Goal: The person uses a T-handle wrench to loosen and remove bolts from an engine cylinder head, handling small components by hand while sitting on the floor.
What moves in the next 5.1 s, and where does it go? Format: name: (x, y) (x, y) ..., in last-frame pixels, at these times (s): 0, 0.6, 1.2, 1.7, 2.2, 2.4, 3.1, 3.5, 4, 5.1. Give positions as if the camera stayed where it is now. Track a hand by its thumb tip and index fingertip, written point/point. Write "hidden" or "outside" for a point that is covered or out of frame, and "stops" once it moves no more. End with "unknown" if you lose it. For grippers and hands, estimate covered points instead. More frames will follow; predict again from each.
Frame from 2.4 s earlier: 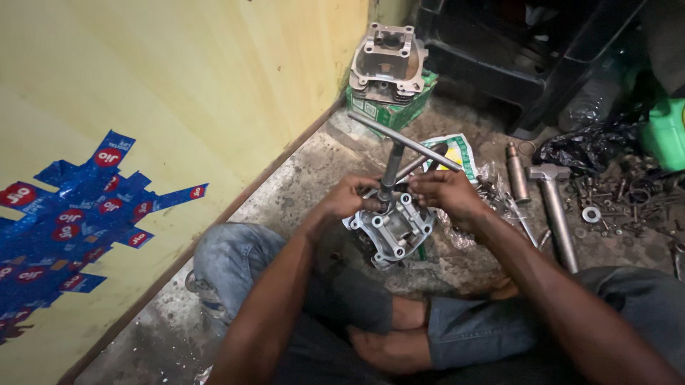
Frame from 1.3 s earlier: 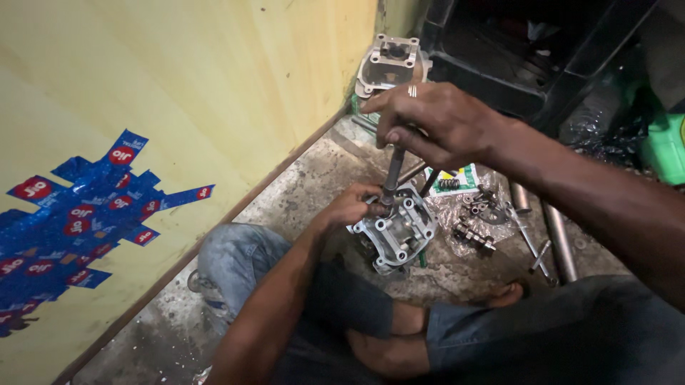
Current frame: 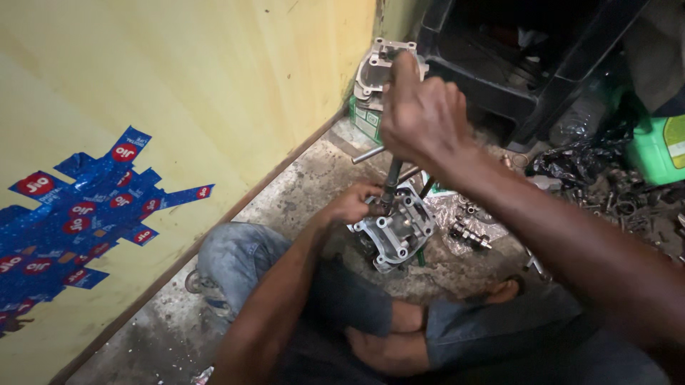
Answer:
metal T-handle wrench with clamp frame: (395, 169) (403, 160) (404, 156) (398, 157) (403, 153) (402, 155) (402, 155) (404, 158) (407, 158) (400, 155)
right hand: (396, 84)/(399, 84) (421, 122)/(418, 118) (398, 125)/(427, 146) (410, 131)/(410, 131) (439, 127)/(385, 125) (431, 127)/(405, 115) (427, 121)/(430, 118) (436, 122)/(434, 107) (433, 141)/(429, 130) (450, 235)/(452, 231)

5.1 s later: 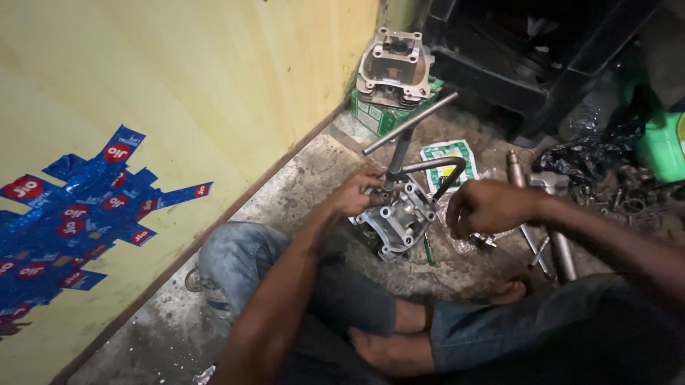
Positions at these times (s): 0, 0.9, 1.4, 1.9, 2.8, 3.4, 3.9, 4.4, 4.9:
metal T-handle wrench with clamp frame: (401, 150) (400, 150) (410, 157) (419, 163) (419, 167) (419, 170) (419, 168) (426, 171) (398, 156)
silver engine cylinder head: (396, 219) (398, 219) (406, 228) (413, 228) (409, 235) (410, 233) (411, 232) (413, 233) (389, 221)
left hand: (384, 203)/(389, 188) (385, 203)/(390, 187) (394, 215)/(403, 201) (399, 220)/(406, 203) (399, 222)/(406, 203) (397, 222)/(405, 207) (397, 221)/(404, 200) (397, 222)/(404, 200) (371, 205)/(387, 195)
right hand: (452, 233)/(454, 229) (429, 143)/(424, 147) (406, 139)/(406, 147) (416, 158)/(410, 132) (427, 212)/(417, 147) (465, 106)/(432, 141) (465, 91)/(432, 141) (467, 93)/(448, 144) (439, 98)/(408, 131)

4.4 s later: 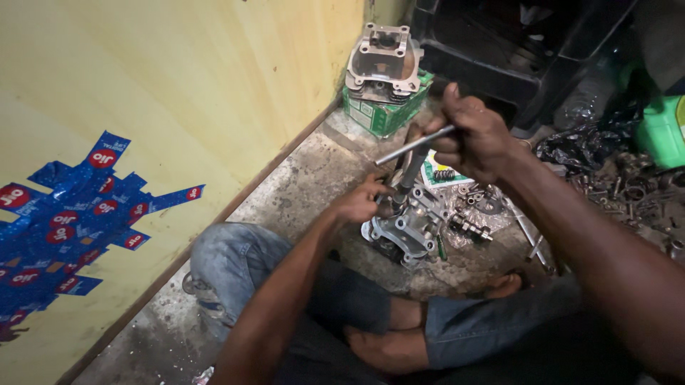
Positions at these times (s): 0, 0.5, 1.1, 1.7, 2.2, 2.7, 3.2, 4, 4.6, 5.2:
metal T-handle wrench with clamp frame: (413, 163) (384, 148) (388, 151) (396, 152) (402, 151) (402, 157) (394, 167) (416, 144) (410, 154) (413, 150)
silver engine cylinder head: (408, 226) (383, 214) (391, 217) (393, 216) (397, 214) (400, 212) (403, 214) (407, 214) (403, 219) (403, 222)
left hand: (391, 215)/(399, 193) (365, 199)/(381, 189) (376, 205)/(382, 190) (373, 203)/(381, 185) (385, 205)/(390, 190) (384, 206)/(386, 188) (388, 212)/(393, 187) (392, 199)/(396, 179) (390, 205)/(395, 185) (391, 201)/(395, 185)
right hand: (451, 80)/(434, 133) (423, 87)/(393, 122) (425, 74)/(396, 121) (450, 68)/(407, 125) (445, 55)/(418, 119) (385, 141)/(381, 115) (359, 153)/(342, 139) (468, 138)/(461, 145) (445, 180)/(424, 179) (433, 193)/(416, 184)

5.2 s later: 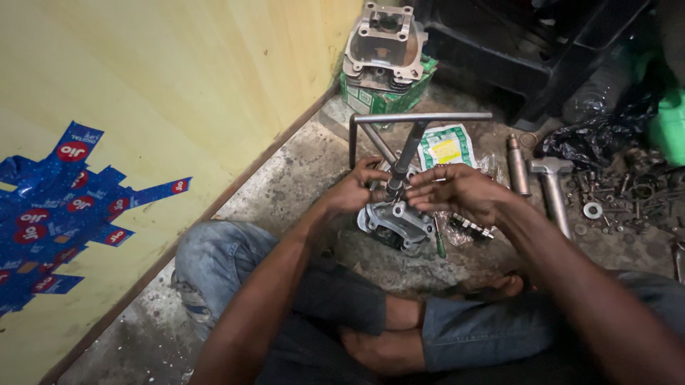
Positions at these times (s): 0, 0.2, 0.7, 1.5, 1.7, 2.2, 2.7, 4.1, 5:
right hand: (429, 191)/(412, 182) (429, 196)/(410, 176) (424, 174)/(417, 156) (419, 175)/(412, 163) (423, 178)/(413, 166) (421, 181)/(411, 173) (419, 185)/(410, 176) (414, 194)/(410, 167) (401, 191)/(405, 153)

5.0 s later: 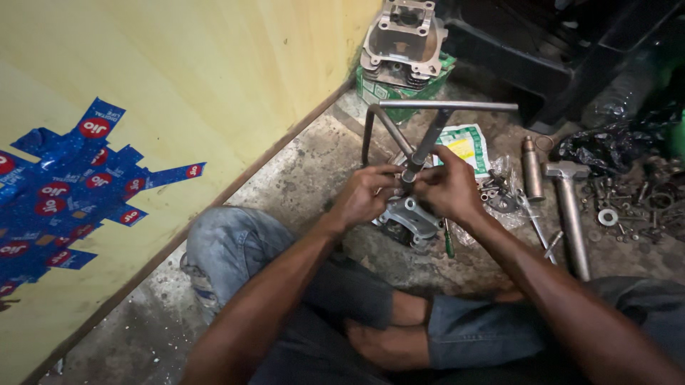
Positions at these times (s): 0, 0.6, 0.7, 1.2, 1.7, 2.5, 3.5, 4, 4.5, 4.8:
metal T-handle wrench with clamp frame: (429, 137) (424, 135) (424, 135) (426, 135) (417, 133) (397, 133) stops
silver engine cylinder head: (408, 218) (402, 218) (401, 218) (412, 212) (419, 206) stops
small green-handled screwdriver: (448, 242) (448, 242) (448, 242) (448, 242) (455, 233) (493, 160) (478, 156) (479, 155) (474, 157) (480, 155)
left hand: (397, 190)/(406, 185) (393, 191)/(399, 185) (395, 191)/(399, 185) (391, 192)/(400, 182) (392, 189)/(399, 183) (378, 190)/(391, 178) (390, 192)/(392, 183) stops
right hand: (417, 186)/(423, 148) (420, 185)/(418, 170) (418, 184)/(416, 167) (443, 184)/(435, 171) (452, 237)/(459, 227) (447, 153)/(439, 153) (429, 166)/(422, 162) stops

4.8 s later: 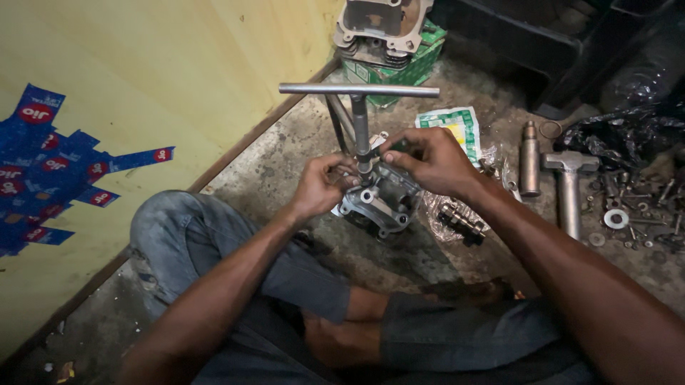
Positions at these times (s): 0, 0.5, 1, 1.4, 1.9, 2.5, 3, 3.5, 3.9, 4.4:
metal T-handle wrench with clamp frame: (361, 123) (357, 121) (357, 123) (357, 123) (356, 122) (358, 122) (358, 121) (359, 120) (362, 122) (377, 118)
small green-handled screwdriver: (393, 149) (392, 153) (393, 154) (397, 152) (403, 148) (404, 148) (406, 148) (428, 120) (425, 133) (421, 153)
left hand: (359, 182)/(359, 173) (358, 182)/(358, 170) (358, 182)/(363, 176) (354, 182)/(365, 176) (354, 184)/(363, 178) (356, 178)/(364, 173) (347, 174)/(362, 178) (359, 179)/(365, 175) stops
right hand: (388, 159)/(383, 153) (388, 164)/(384, 156) (388, 165)/(382, 159) (393, 162)/(386, 157) (397, 154)/(395, 154) (400, 154)/(397, 155) (400, 154)/(398, 157) (410, 123)/(407, 135) (360, 133)/(390, 24) (396, 62)/(368, 62)

